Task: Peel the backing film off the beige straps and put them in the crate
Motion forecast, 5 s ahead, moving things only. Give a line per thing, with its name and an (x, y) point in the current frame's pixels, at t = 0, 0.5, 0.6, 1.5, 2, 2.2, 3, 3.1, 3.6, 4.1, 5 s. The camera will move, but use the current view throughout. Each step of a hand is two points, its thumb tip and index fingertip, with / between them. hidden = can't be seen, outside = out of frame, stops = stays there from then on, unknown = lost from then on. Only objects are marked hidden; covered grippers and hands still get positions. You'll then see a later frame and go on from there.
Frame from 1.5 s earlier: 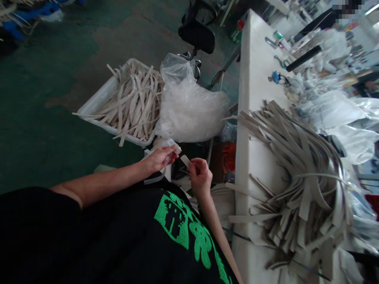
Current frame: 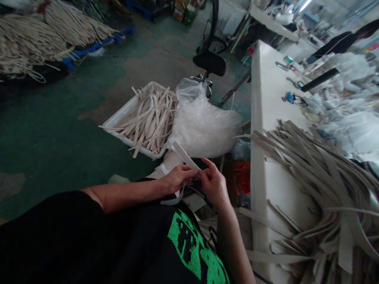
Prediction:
beige strap: (189, 162) (199, 167) (201, 169) (213, 181) (199, 174) (200, 183) (212, 166) (213, 170) (198, 149) (183, 126) hidden
clear plastic film strip: (176, 194) (174, 185) (173, 185) (181, 172) (179, 198) (179, 195) (177, 195) (177, 197) (166, 158) (138, 156) (174, 182)
left hand: (199, 169)/(195, 170) (197, 164)/(195, 164) (196, 165)/(193, 165) (195, 161)/(186, 163) (204, 182)/(199, 181) (195, 171)/(196, 176) (194, 190)/(188, 195) (192, 192)/(185, 197) (196, 162)/(195, 167) (147, 146)/(148, 145) (188, 171)/(191, 171)
right hand: (202, 173)/(204, 161) (211, 179)/(214, 163) (212, 179)/(214, 165) (228, 213)/(234, 197) (207, 187)/(204, 186) (217, 185)/(212, 186) (236, 161)/(223, 159) (240, 154)/(226, 151) (201, 142)/(195, 141) (182, 117)/(181, 118) (187, 144)/(182, 151)

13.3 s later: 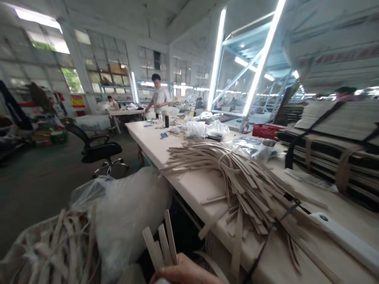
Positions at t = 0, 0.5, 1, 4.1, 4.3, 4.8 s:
clear plastic film strip: hidden hidden (127, 280) outside outside outside
bunch of beige straps: (163, 248) (168, 253) (173, 257) hidden (148, 273) (159, 279)

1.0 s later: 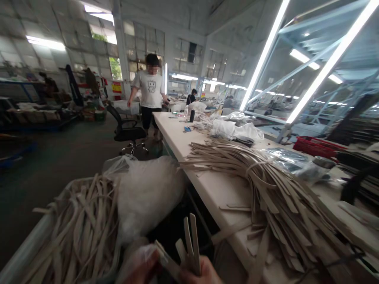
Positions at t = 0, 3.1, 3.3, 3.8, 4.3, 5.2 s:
clear plastic film strip: (142, 254) (121, 251) (109, 262) (110, 247) (118, 250) (142, 259)
bunch of beige straps: (187, 252) hidden (161, 257) (171, 268) (177, 272) (187, 254)
left hand: (158, 245)/(156, 250) (137, 257)/(141, 257) (143, 255)/(145, 255) (145, 256)/(149, 255) (133, 258)/(136, 259) (148, 250)/(157, 256)

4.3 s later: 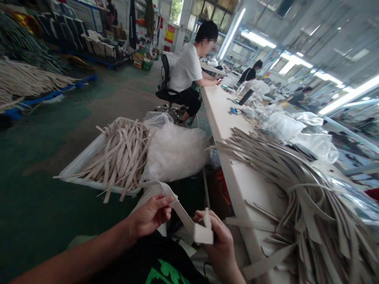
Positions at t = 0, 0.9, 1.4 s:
clear plastic film strip: (160, 188) (171, 202) (147, 194)
bunch of beige straps: (201, 229) (216, 224) (225, 221)
left hand: (173, 200)/(169, 200) (177, 199)/(181, 207) (157, 166)/(160, 164)

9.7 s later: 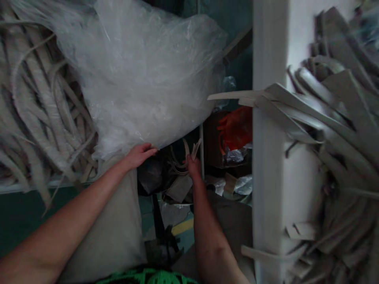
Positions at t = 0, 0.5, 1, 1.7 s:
left hand: (159, 150)/(155, 153) (176, 199)/(176, 182) unknown

